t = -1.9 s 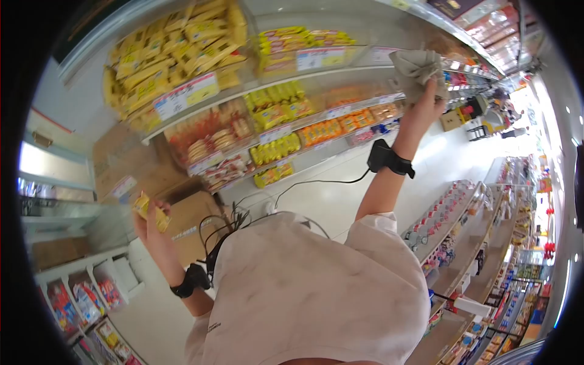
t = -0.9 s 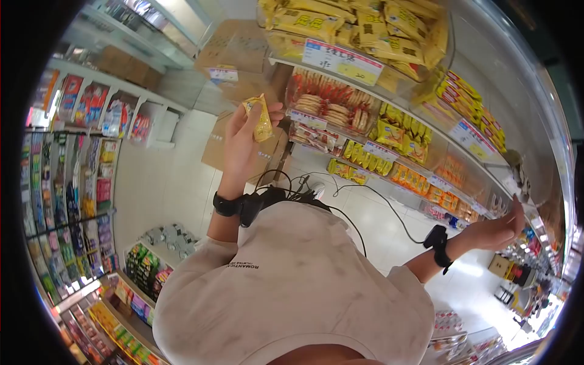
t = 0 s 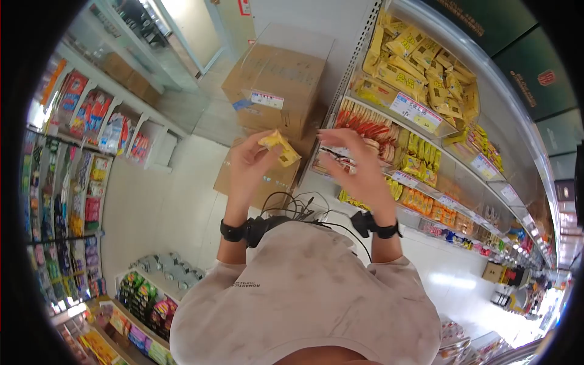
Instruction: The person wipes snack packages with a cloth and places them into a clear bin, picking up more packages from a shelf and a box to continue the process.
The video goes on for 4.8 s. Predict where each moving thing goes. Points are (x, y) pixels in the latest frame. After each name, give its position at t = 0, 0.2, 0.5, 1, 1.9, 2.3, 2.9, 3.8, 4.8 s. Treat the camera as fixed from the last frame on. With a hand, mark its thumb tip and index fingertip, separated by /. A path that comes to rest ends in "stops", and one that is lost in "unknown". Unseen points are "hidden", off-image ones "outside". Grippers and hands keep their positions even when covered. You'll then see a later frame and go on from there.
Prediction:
grey cleaning cloth: hidden hidden hidden hidden hidden hidden hidden (499, 165) (414, 136)
yellow snack packet: (281, 148) (279, 147) (352, 148) (467, 140) (464, 131) (464, 126) (457, 102) stops
yellow snack packet: hidden hidden hidden hidden (260, 57) (336, 94) (401, 131) (393, 147) (376, 130)
left hand: (279, 149)/(277, 134) (270, 149)/(270, 134) (254, 98)/(264, 104) (265, 83)/(266, 81) (258, 59)/(254, 54) (327, 99)/(329, 77) (394, 136)/(398, 117) (387, 155)/(390, 136) (365, 139)/(367, 120)
right hand: (325, 156)/(326, 135) (282, 165)/(285, 142) (351, 163)/(364, 146) (468, 133)/(479, 131) (465, 124)/(475, 125) (465, 118)/(475, 121) (471, 139)/(483, 140) (497, 164)/(495, 166) (427, 169)/(443, 149)

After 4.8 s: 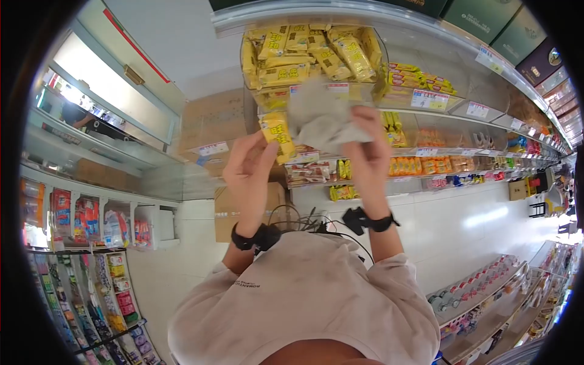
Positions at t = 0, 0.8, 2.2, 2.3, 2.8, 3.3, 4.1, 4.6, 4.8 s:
grey cleaning cloth: (321, 117) (295, 128) (290, 116) (277, 116) (291, 138) (289, 141) (311, 176) (516, 128) (493, 95)
yellow snack packet: (277, 135) (290, 153) (274, 144) (272, 144) (272, 144) (275, 156) (275, 148) (270, 148) (277, 151)
left hand: (272, 148)/(264, 131) (283, 167)/(274, 153) (271, 161)/(258, 142) (274, 160)/(262, 140) (270, 165)/(259, 147) (270, 155)/(268, 143) (259, 146)/(268, 137) (261, 138)/(259, 128) (272, 144)/(270, 128)
right hand: (342, 142)/(347, 113) (307, 137)/(302, 126) (295, 130)/(287, 122) (291, 136)/(279, 133) (285, 148)/(280, 138) (287, 153)/(283, 137) (313, 188)/(307, 170) (501, 127)/(515, 136) (490, 102)/(501, 98)

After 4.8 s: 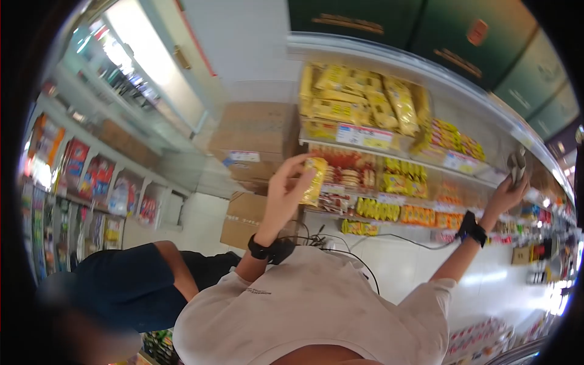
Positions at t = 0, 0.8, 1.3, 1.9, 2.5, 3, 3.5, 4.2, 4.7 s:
grey cleaning cloth: (517, 166) (504, 171) stops
yellow snack packet: (313, 181) (292, 173) (261, 203) (256, 208) (269, 228) (200, 237) (213, 231) (217, 210) (203, 201)
frosted glass sliding door with posters: (199, 68) (199, 68) (199, 68) (199, 68) (199, 68) (199, 68) (199, 68) (188, 82) (196, 78)
left hand: (310, 173)/(312, 157) (289, 172)/(285, 160) (255, 207)/(253, 198) (167, 212)/(172, 218) (157, 233)/(160, 241) (112, 219)/(115, 224) (122, 202)/(119, 205) (173, 88)/(162, 82) (186, 71)/(183, 59)
right hand: (513, 173)/(524, 170) (491, 207)/(485, 194) (265, 220)/(265, 198) (256, 220)/(261, 216) (269, 240)/(274, 238) (198, 248)/(204, 247) (210, 239)/(215, 239) (212, 217)/(217, 219) (198, 204)/(202, 207)

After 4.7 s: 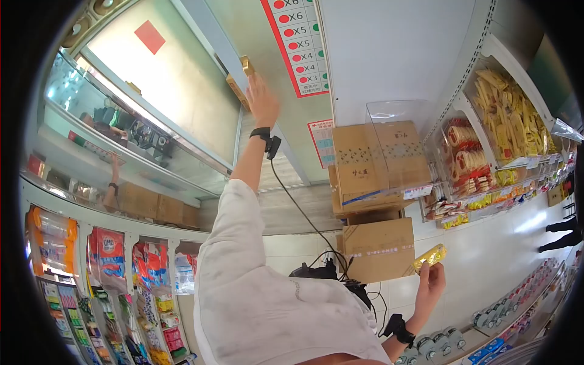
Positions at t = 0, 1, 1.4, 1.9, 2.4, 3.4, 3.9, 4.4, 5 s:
yellow snack packet: (429, 258) (417, 247) (428, 260) (434, 264) (441, 280) (482, 306) (484, 276) (485, 243) (508, 216)
frosted glass sliding door with posters: (287, 102) (280, 110) (277, 110) (287, 111) (295, 102) (287, 93) stops
left hand: (269, 93)/(262, 76) (256, 92)/(228, 82) (236, 83)/(233, 80) (254, 79)/(244, 76) (274, 77)/(258, 72) (486, 310)/(483, 301) (490, 272)/(486, 267) (489, 242)/(488, 232) (510, 223)/(505, 212)
right hand: (427, 265)/(426, 265) (415, 253)/(413, 255) (424, 266)/(423, 267) (429, 271)/(430, 269) (436, 286)/(437, 284) (475, 317)/(479, 307) (497, 286)/(495, 284) (560, 187)/(568, 183) (574, 169)/(575, 168)

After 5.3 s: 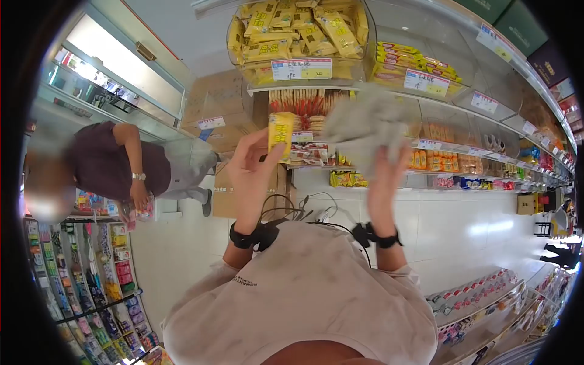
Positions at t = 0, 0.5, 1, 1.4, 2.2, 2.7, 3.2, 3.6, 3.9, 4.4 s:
grey cleaning cloth: (367, 123) (310, 128) (318, 108) (277, 125) (255, 137) (255, 149) (302, 149) (510, 100) (476, 77) (476, 81)
yellow snack packet: (280, 136) (288, 127) (297, 118) (273, 120) (234, 123) (238, 130) (222, 135) (220, 154) (221, 162) (234, 173)
left hand: (281, 149)/(270, 129) (299, 163)/(295, 138) (285, 141)/(284, 124) (253, 127)/(255, 116) (214, 127)/(219, 120) (222, 132)/(226, 120) (207, 128)/(212, 115) (212, 144)/(217, 131) (216, 151)/(219, 139) (233, 169)/(233, 159)
right hand: (381, 150)/(399, 133) (308, 134)/(305, 124) (326, 122)/(315, 111) (269, 130)/(277, 119) (250, 130)/(251, 136) (250, 147)/(257, 138) (301, 164)/(299, 156) (502, 105)/(516, 105) (480, 87)/(486, 82) (498, 104)/(499, 85)

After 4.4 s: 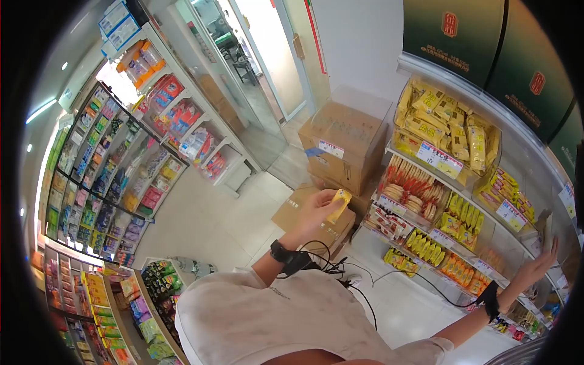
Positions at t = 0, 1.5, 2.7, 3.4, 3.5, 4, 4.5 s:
yellow snack packet: (339, 205) (261, 185) (265, 145) (269, 137) (270, 138) (279, 136) (287, 131)
frosted glass sliding door with posters: (314, 64) (314, 64) (312, 73) (298, 72) (297, 72) (294, 74) (292, 76)
left hand: (341, 202)/(344, 193) (250, 170)/(257, 168) (297, 49)/(294, 49) (275, 49)/(274, 47) (272, 49)/(271, 48) (261, 49)/(260, 49) (257, 49)/(256, 49)
right hand: (549, 252)/(557, 236) (256, 196)/(266, 194) (258, 147)/(263, 150) (262, 139)/(265, 142) (263, 139)/(267, 142) (272, 138)/(276, 140) (280, 133)/(282, 136)

